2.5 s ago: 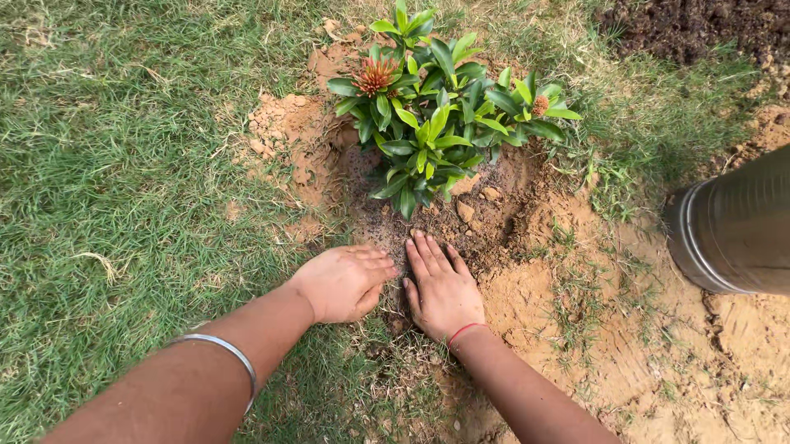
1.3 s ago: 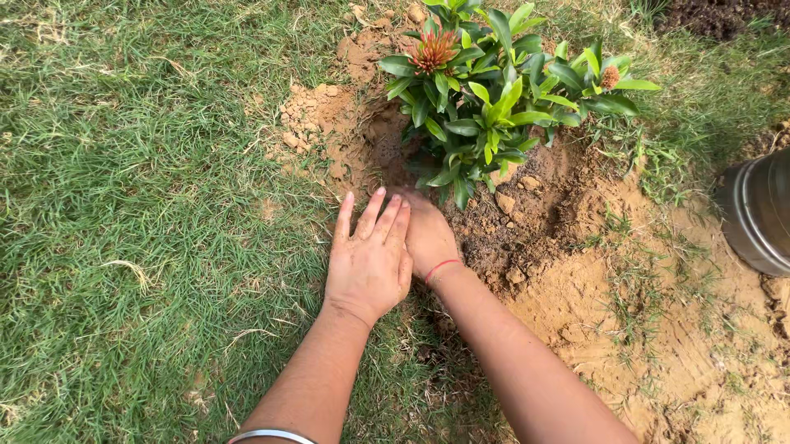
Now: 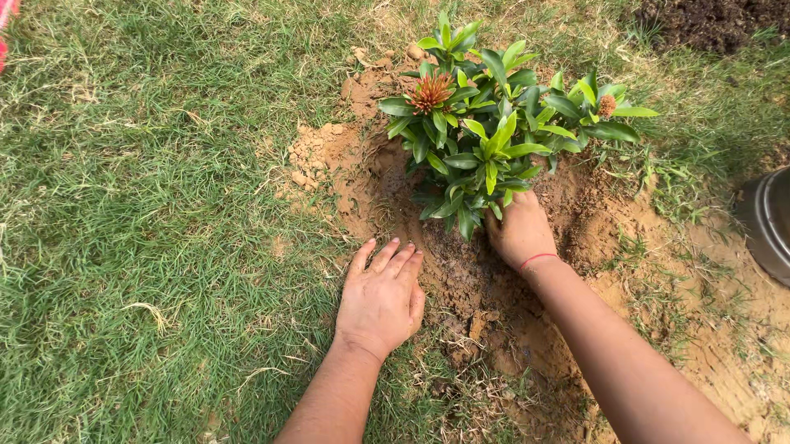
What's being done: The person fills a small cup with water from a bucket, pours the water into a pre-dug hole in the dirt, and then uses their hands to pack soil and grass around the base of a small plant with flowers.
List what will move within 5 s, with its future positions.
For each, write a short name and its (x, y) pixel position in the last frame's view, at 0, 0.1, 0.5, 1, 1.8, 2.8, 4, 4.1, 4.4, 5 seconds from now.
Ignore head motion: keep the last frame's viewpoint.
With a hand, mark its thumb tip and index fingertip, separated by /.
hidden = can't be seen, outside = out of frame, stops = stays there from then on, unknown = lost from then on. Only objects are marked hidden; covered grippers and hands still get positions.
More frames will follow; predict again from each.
loose brown soil: (500, 265) (499, 266) (502, 277) (507, 286) (498, 288) (495, 280) (490, 265) (493, 266) (495, 266) (500, 258)
right hand: (488, 213)/(493, 198) (488, 225)/(496, 208) (459, 338)/(467, 326) (521, 296)/(523, 262) (453, 395)/(448, 360) (410, 326)/(418, 297) (481, 205)/(515, 172) (482, 207)/(513, 177) (494, 216)/(516, 201) (469, 297)/(473, 272)

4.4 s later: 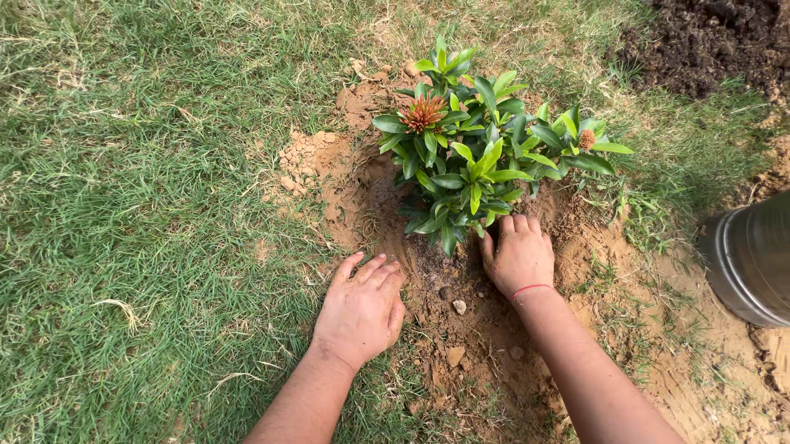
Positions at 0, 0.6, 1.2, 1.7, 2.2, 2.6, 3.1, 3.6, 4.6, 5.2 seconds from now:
loose brown soil: (484, 286) (489, 279) (487, 281) (501, 281) (488, 289) (489, 291) (490, 302) (495, 286) (479, 295) (480, 303)
left hand: (397, 298)/(398, 275) (396, 299)/(397, 276) (394, 301)/(391, 273) (395, 300)/(387, 259) (397, 284)/(385, 248) (398, 283)/(390, 252) (396, 285)/(392, 256) (391, 289)/(387, 261) stops
right hand: (484, 236)/(506, 223) (457, 317)/(462, 292) (401, 254)/(396, 237) (385, 233)/(381, 209) (422, 357)/(421, 325) (437, 378)/(449, 337) outside/(431, 413) (411, 257)/(416, 240) (374, 430)/(384, 391) (447, 386)/(466, 343)

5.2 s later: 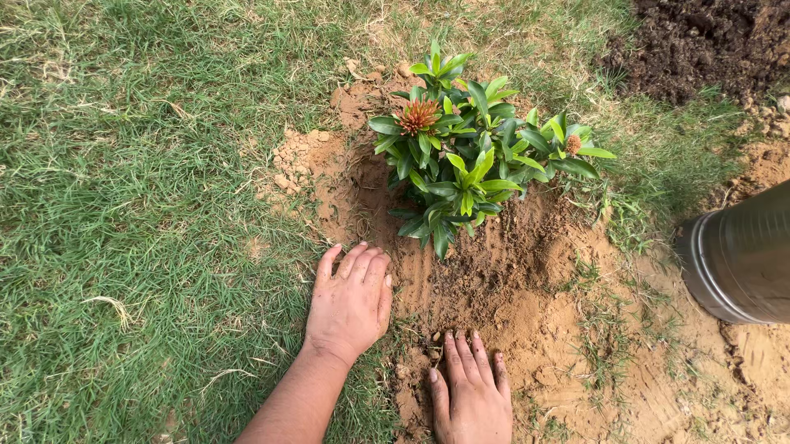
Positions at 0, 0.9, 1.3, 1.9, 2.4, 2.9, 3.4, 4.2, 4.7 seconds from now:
loose brown soil: (469, 294) (465, 287) (466, 281) (473, 280) (476, 273) (473, 271) (456, 272) (452, 260) (443, 260)
left hand: (385, 279)/(382, 255) (381, 279)/(378, 260) (381, 279)/(378, 261) (378, 276)/(375, 264) (377, 278)/(373, 269) (375, 274)/(371, 266) (361, 272)/(364, 243) (380, 257)/(357, 216) (404, 202)/(410, 174)
right hand: (436, 373)/(455, 332) (464, 265)/(484, 227) (498, 286)/(506, 269) (518, 274)/(531, 259) (505, 293)/(516, 284) (425, 291)/(434, 278) (457, 262)/(471, 225) (458, 298)/(471, 266) (463, 300)/(474, 269)

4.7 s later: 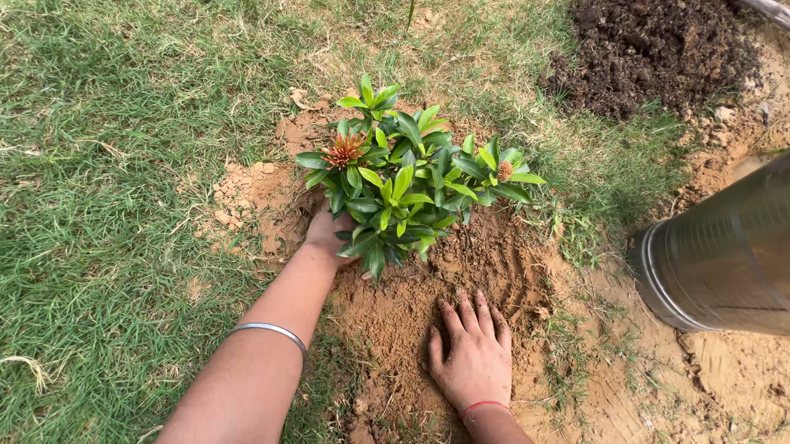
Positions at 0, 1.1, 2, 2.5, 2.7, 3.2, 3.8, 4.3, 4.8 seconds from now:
loose brown soil: (417, 286) (431, 276) (439, 284) (434, 283) (434, 284) (436, 277) (446, 279) (447, 281) (435, 285)
left hand: (373, 228)/(379, 199) (428, 317)/(425, 276) (458, 268)/(461, 255) (504, 198)/(473, 195) (512, 208)/(485, 193) (475, 280)/(472, 262) (449, 265)/(443, 229) (477, 273)/(472, 260) (407, 363)/(409, 330)
right hand: (437, 332)/(447, 297) (436, 330)/(446, 295) (440, 335)/(453, 301) (441, 333)/(454, 296) (441, 329)/(453, 294) (433, 329)/(456, 282) (437, 328)/(451, 292) stops

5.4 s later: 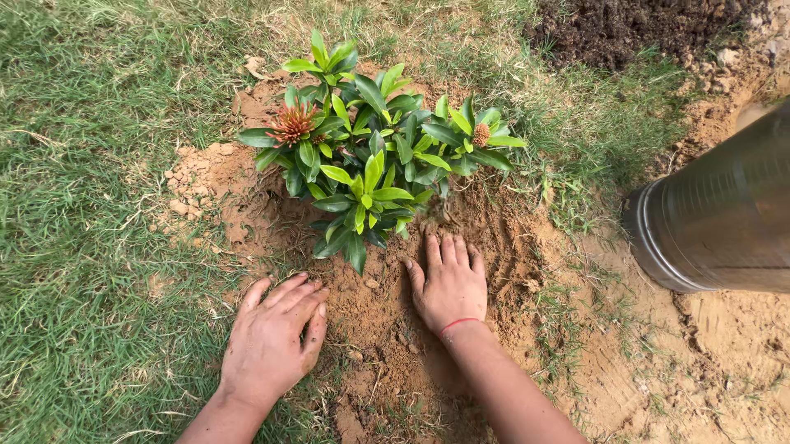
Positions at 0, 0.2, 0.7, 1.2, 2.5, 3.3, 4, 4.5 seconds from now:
loose brown soil: (401, 277) (409, 282) (407, 272) (408, 279) (401, 280) (411, 276) (410, 273) (424, 280)
left hand: (321, 310)/(323, 290) (322, 305)/(321, 294) (322, 302)/(318, 296) (324, 298)/(320, 290) (308, 297)/(311, 273) (313, 294)/(313, 269) (315, 300)/(289, 240) (313, 295)/(297, 241)
right hand: (412, 260)/(437, 230) (413, 243)/(441, 216) (421, 295)/(445, 275) (337, 407)/(337, 360) (402, 368)/(401, 328) (314, 361)/(342, 309) (333, 366)/(346, 337) (483, 284)/(488, 249)

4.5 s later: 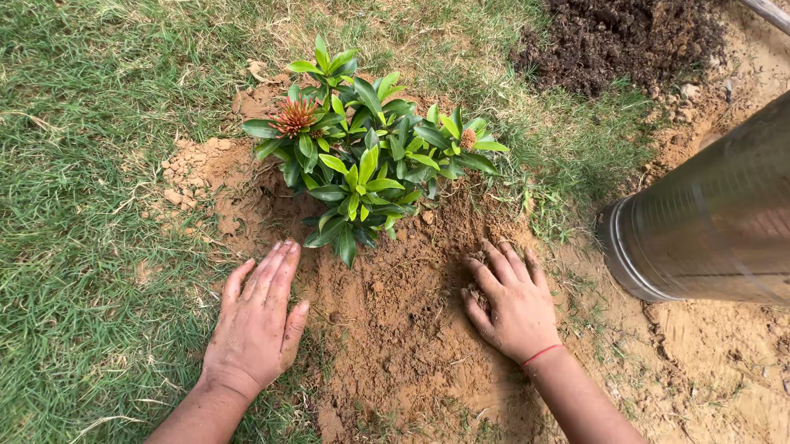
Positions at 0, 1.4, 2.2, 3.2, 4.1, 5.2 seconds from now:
loose brown soil: (413, 290) (397, 285) (413, 292) (397, 299) (395, 301) (406, 289)
left hand: (305, 301)/(292, 246) (300, 306)/(290, 254) (298, 305)/(290, 256) (300, 302)/(293, 256) (300, 306)/(293, 260) (304, 308)/(300, 265)
right hand: (471, 295)/(475, 261) (277, 265)/(280, 242) (347, 308)/(358, 276) (308, 401)/(339, 347) (278, 395)/(314, 338) (338, 340)/(346, 297)

